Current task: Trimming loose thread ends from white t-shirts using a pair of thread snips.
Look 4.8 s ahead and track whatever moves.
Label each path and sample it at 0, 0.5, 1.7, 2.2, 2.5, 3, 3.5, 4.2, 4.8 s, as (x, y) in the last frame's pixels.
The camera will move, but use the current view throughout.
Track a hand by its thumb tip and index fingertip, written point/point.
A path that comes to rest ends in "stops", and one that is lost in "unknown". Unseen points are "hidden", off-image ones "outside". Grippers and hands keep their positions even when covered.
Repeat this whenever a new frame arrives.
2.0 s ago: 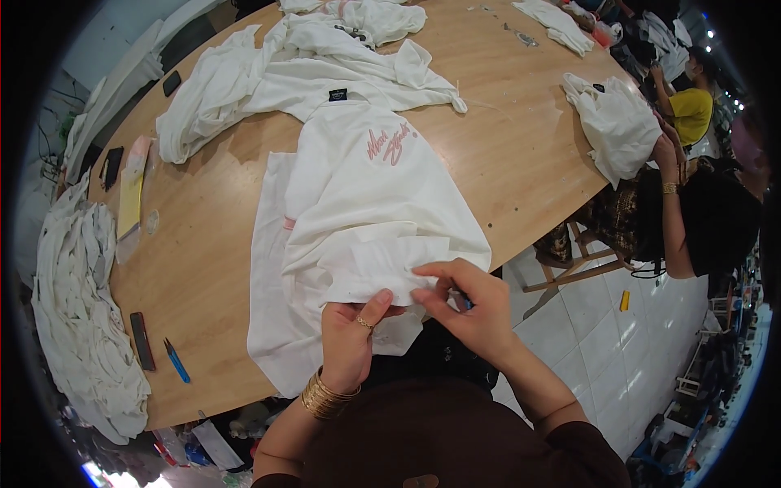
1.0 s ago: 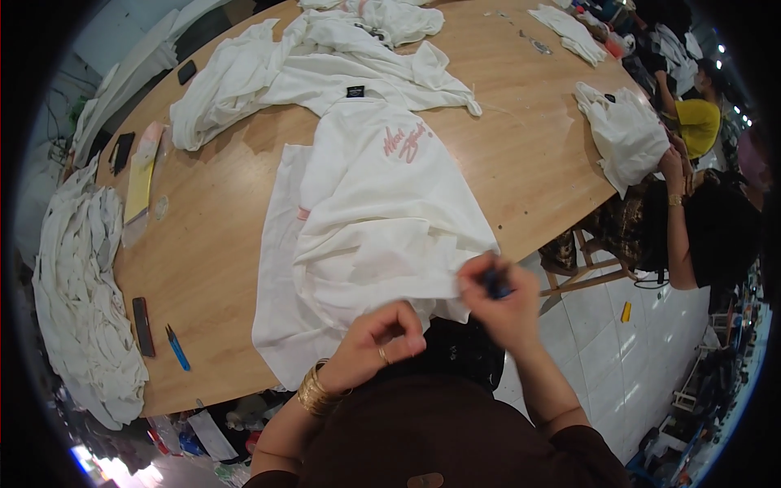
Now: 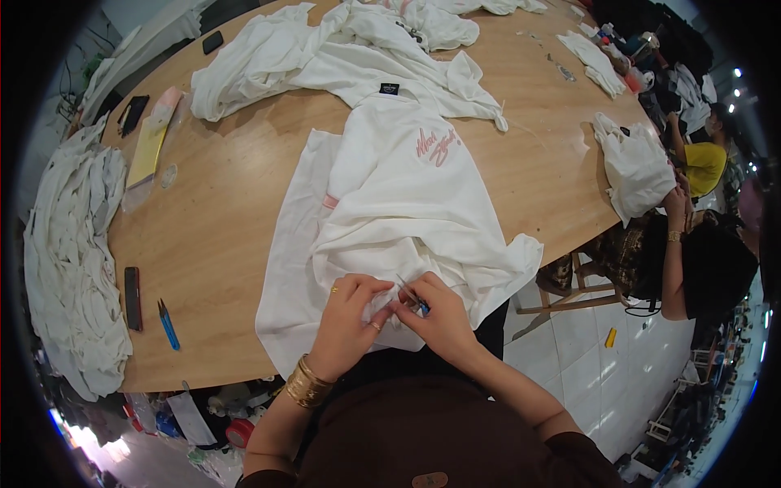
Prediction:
white t-shirt with pink lettering: (393, 222) (389, 223) (405, 224) (417, 221) (415, 218) stops
blue thread snips: (414, 298) (476, 265) (500, 329) (529, 288) (491, 310) (461, 312) (458, 312) (436, 310) (449, 325)
left hand: (383, 304)/(381, 284) (387, 307)/(384, 290) (445, 317)/(461, 324) (448, 289)/(434, 283) (435, 271)/(426, 274) (427, 262)/(418, 261) (430, 265)/(423, 268) (431, 271)/(421, 269) (411, 244)/(404, 250)
right hand: (399, 307)/(409, 299) (447, 284)/(450, 286) (473, 338)/(473, 338) (497, 288)/(504, 271) (478, 308)/(475, 300) (451, 319)/(452, 315) (445, 317)/(446, 315) (441, 312)/(457, 329) (419, 323)/(430, 312)

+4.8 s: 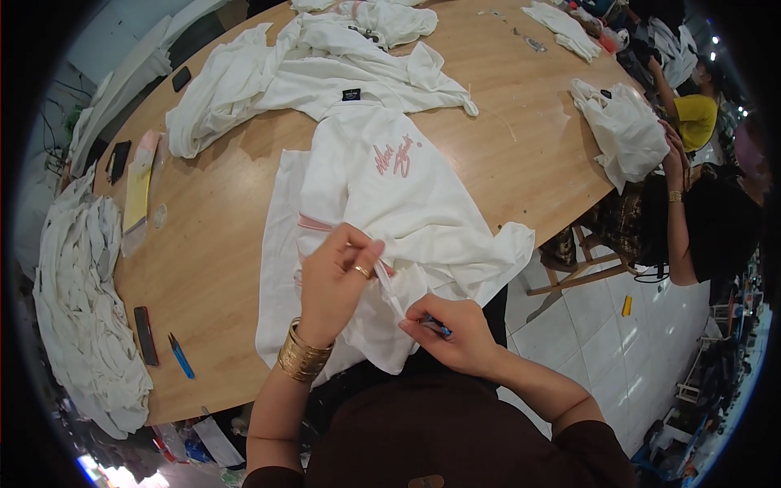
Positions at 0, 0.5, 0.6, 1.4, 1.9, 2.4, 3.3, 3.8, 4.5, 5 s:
blue thread snips: (434, 325) (428, 326) (432, 318) (422, 309) (415, 313) (424, 312) (436, 333) (433, 319) (435, 310) (436, 303)
left hand: (382, 249)/(378, 256) (358, 257)/(349, 259) (361, 261)/(353, 264) (378, 268)/(369, 268) (384, 268)/(374, 266) (400, 268)/(389, 267) (379, 248)/(370, 253) (365, 241)/(361, 246) (375, 247)/(368, 250) (378, 247)/(371, 250)
right hand: (403, 326)/(414, 314) (400, 326)/(411, 315) (405, 325)/(415, 308) (430, 317)/(446, 308) (421, 317)/(437, 317) (420, 324)/(455, 314) (409, 340)/(415, 324) (410, 332)/(419, 311) unknown

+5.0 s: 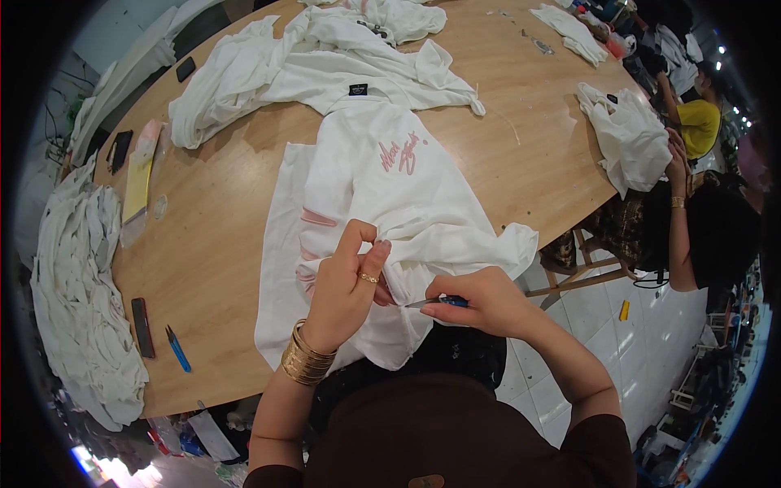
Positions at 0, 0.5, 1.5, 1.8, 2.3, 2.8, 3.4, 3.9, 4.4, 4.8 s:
white t-shirt with pink lettering: (379, 217) (380, 215) (378, 217) (378, 217) (378, 216) (384, 229) (388, 214) (349, 159) (328, 232) (331, 235)
blue thread snips: (439, 301) (435, 307) (416, 313) (416, 312) (415, 311) (409, 338) (444, 330) (572, 245) (423, 339) (434, 351)
left hand: (384, 244)/(376, 246) (394, 251)/(384, 250) (402, 257)/(392, 255) (402, 257)/(391, 255) (398, 253)/(390, 254) (345, 207)/(347, 218) (395, 252)/(398, 226) (157, 115)/(181, 92) (311, 298)/(306, 281) (397, 291)/(386, 287)
right hand: (429, 316)/(437, 302) (427, 318)/(446, 305) (425, 314)/(436, 319) (428, 315)/(440, 318) (422, 318)/(436, 316) (390, 340)/(397, 332) (419, 328)/(433, 324) (511, 241)/(521, 235) (409, 339)/(413, 332) (417, 342)/(422, 339)

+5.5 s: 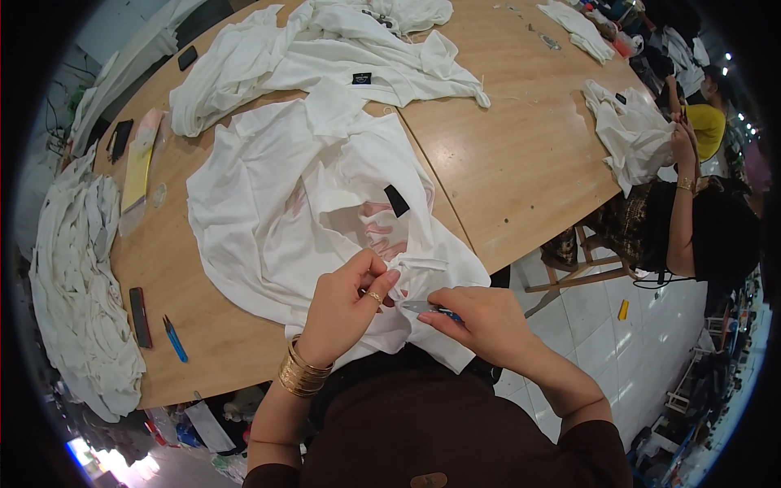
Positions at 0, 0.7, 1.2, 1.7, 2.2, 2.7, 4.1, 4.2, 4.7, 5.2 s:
blue thread snips: (437, 310) (437, 306) (437, 307) (435, 310) (434, 310) (427, 326) (441, 296) (439, 296) (426, 303) (445, 304)
left hand: (394, 275)/(385, 284) (398, 280)/(390, 279) (399, 281)/(390, 280) (404, 280)/(393, 279) (398, 274)/(390, 273) (373, 243)/(368, 248) (396, 261)/(387, 259) (398, 260)/(388, 258) (403, 265)/(394, 262) (391, 257)/(385, 258)
right hand: (424, 320)/(439, 307) (430, 317)/(442, 306) (422, 316)/(435, 313) (426, 321)/(444, 312) (418, 320)/(440, 310) (406, 333)/(412, 313) (423, 308)/(440, 300) (424, 308)/(440, 302) (424, 314)/(450, 303) (420, 322)/(442, 301)

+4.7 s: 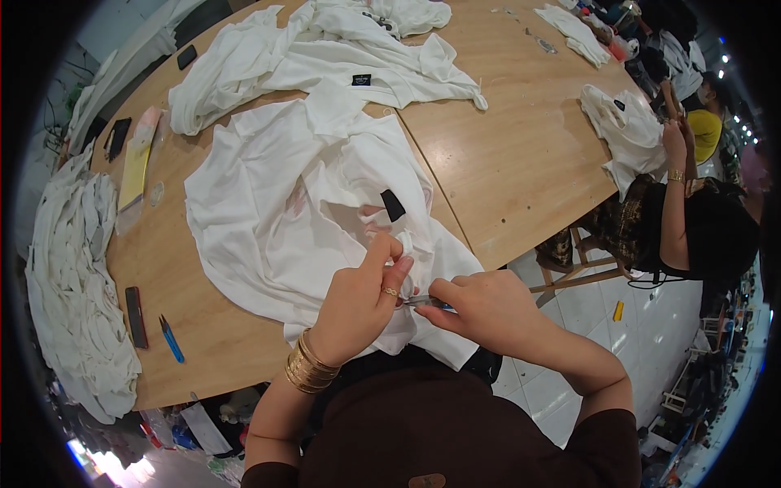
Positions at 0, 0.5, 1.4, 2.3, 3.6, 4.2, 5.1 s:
blue thread snips: (426, 301) (445, 302) (442, 334) (453, 302) (437, 299) (432, 298) (447, 313)
left hand: (403, 263)/(394, 261) (392, 255)/(385, 256) (414, 305)/(401, 298) (406, 286)/(394, 290) (416, 283)/(398, 287) (420, 280)/(403, 285) (388, 251)/(385, 251)
right hand: (424, 312)/(449, 301) (420, 320)/(441, 299) (427, 337)/(426, 325) (437, 314)/(450, 291) (436, 310)/(461, 299) (430, 308)/(454, 296) (423, 323)/(432, 306)

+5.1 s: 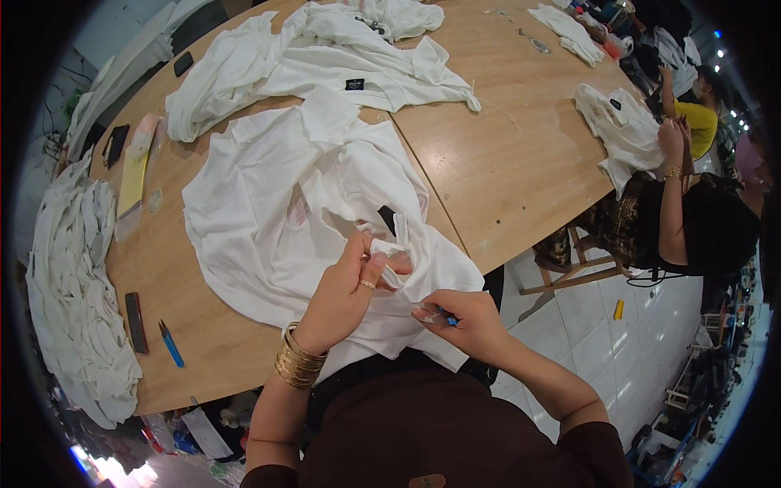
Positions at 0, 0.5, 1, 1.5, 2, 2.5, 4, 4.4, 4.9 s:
blue thread snips: (442, 315) (436, 293) (435, 292) (434, 295) (424, 296) (435, 303) stops
left hand: (381, 254)/(378, 255) (393, 265)/(382, 267) (399, 268)/(388, 267) (403, 267)/(391, 267) (413, 271)/(397, 268) (401, 264)/(391, 266) (409, 261)/(396, 263) (418, 262)/(401, 267) (420, 260)/(405, 265)
right hand: (417, 325)/(426, 308) (432, 306)/(449, 290) (432, 304)/(450, 290) (426, 308)/(448, 295) (429, 307)/(452, 294) (423, 315)/(448, 295) (436, 316)/(455, 310) stops

